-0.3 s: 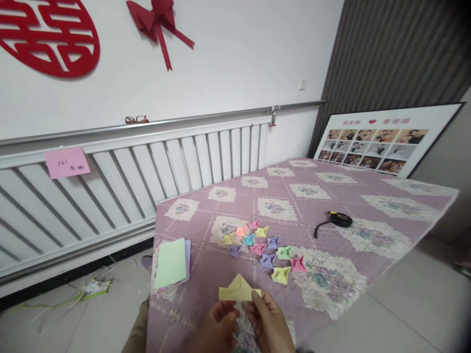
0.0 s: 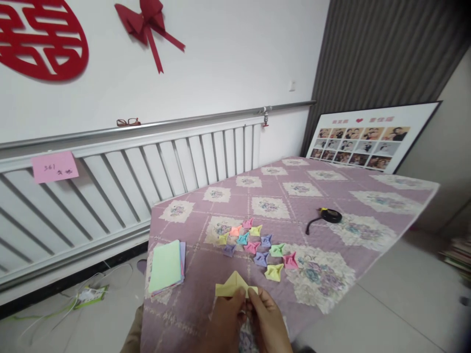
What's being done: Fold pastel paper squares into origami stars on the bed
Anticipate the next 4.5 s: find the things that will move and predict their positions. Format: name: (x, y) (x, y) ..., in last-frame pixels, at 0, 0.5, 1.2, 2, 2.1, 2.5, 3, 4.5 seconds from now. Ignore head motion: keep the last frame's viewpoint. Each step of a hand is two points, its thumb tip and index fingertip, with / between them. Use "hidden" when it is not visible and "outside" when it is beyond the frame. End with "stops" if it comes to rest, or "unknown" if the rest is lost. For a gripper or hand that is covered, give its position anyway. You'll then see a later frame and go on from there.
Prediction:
left hand: (246, 287)/(243, 292) (249, 284)/(248, 287) (251, 285)/(253, 290) (248, 284)/(254, 289) (247, 283)/(253, 286) (248, 286)/(254, 291) (245, 283)/(246, 289) unknown
right hand: (249, 287)/(250, 299) (261, 288)/(261, 290) (258, 294)/(259, 289) (259, 299)/(254, 295) (257, 301)/(251, 298) (260, 294)/(257, 302) (257, 293)/(257, 306) (255, 294)/(252, 308)

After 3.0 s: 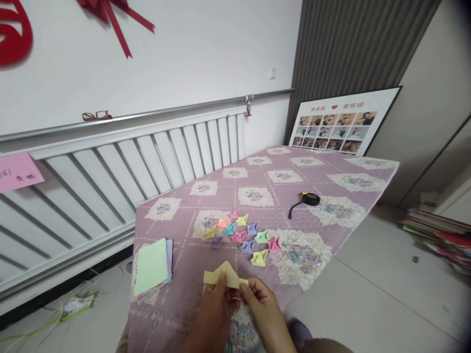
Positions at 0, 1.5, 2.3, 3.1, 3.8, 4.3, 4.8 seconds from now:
right hand: (240, 281)/(242, 293) (239, 282)/(238, 295) (229, 289)/(234, 303) (228, 290)/(234, 303) (231, 292)/(230, 302) (229, 292)/(231, 305) (231, 287)/(231, 295)

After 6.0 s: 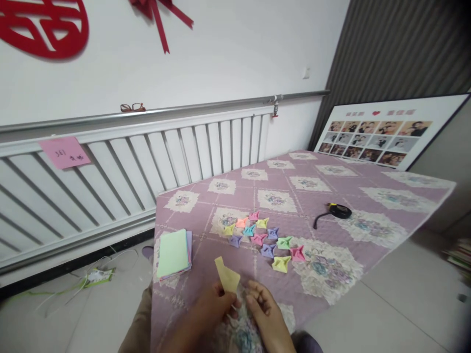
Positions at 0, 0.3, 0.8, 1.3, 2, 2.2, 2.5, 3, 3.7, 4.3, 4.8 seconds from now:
yellow folded origami paper: (228, 278) (218, 302) (183, 312) (170, 319) (172, 325) (174, 329) (180, 328) (180, 329) (183, 305) (180, 304) (181, 308)
left hand: (242, 297)/(238, 298) (218, 326)/(222, 334) (177, 328)/(175, 330) (172, 311)/(166, 320) (173, 300)/(170, 308) (175, 301)/(173, 309) (179, 310)/(179, 315) (181, 318)/(180, 325) (183, 318)/(183, 323) (176, 316)/(182, 319) (177, 317)/(182, 322)
right hand: (246, 292)/(246, 286) (213, 302)/(213, 296) (185, 293)/(193, 310) (172, 291)/(178, 307) (171, 304)/(181, 310) (174, 308)/(176, 315) (180, 308)/(182, 308) (179, 310)/(176, 310) (182, 313)/(177, 309) (177, 313)/(172, 310) (179, 312)/(175, 314)

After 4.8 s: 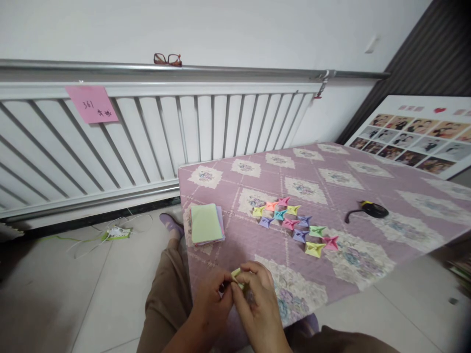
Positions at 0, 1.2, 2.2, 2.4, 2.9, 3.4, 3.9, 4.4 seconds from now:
yellow folded origami paper: (237, 277) (242, 298) (241, 298) (240, 299) (241, 296) (239, 296) (238, 306) (239, 309)
left hand: (231, 284)/(236, 289) (230, 281)/(234, 272) (229, 283)/(232, 275) (229, 282)/(236, 267) (242, 278)/(239, 284) (238, 276)/(235, 287) (238, 284)/(233, 293) (239, 286)/(235, 297)
right hand: (239, 281)/(235, 282) (239, 280)/(243, 294) (238, 282)/(240, 289) (239, 284)/(244, 296) (242, 274)/(244, 287) (247, 273)/(245, 284) (245, 279)/(243, 286) (245, 279)/(244, 290)

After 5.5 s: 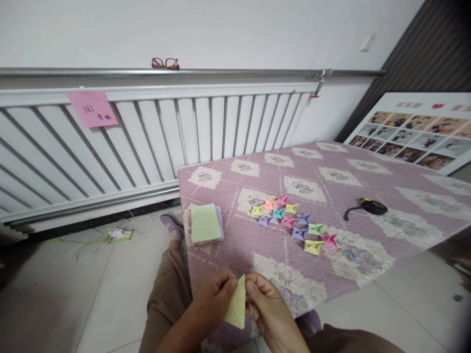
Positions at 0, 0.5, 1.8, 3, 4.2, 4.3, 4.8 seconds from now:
yellow folded origami paper: (237, 304) (232, 303) (235, 306) (235, 271) (239, 308) stops
left hand: (237, 280)/(233, 293) (237, 279)/(235, 294) (238, 277)/(236, 283) (233, 264)/(232, 264) (236, 296)/(238, 302) (235, 298)/(239, 302) (232, 286)/(239, 297)
right hand: (245, 278)/(243, 287) (243, 281)/(242, 289) (238, 281)/(242, 293) (245, 275)/(246, 287) (244, 297)/(241, 298) (243, 299)/(241, 298) (239, 296)/(244, 304)

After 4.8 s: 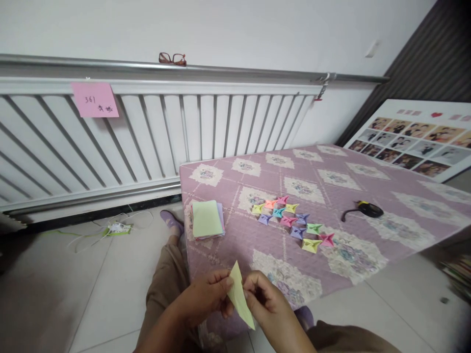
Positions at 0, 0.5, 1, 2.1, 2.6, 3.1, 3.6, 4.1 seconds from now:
yellow folded origami paper: (239, 296) (239, 293) (243, 289) (244, 287) (242, 288) (242, 296) (239, 284) (241, 277)
left hand: (235, 278)/(240, 288) (234, 272)/(237, 282) (242, 308)/(246, 282) (238, 277)/(232, 285) (237, 278)/(232, 285) (241, 280)/(236, 284) (244, 281)/(237, 284) (246, 289)/(244, 289)
right hand: (241, 287)/(245, 295) (249, 298)/(233, 300) (256, 299)/(247, 303) (249, 276)/(256, 295) (247, 276)/(254, 292) (243, 275)/(244, 270) (243, 265)/(244, 277) (247, 259)/(247, 271)

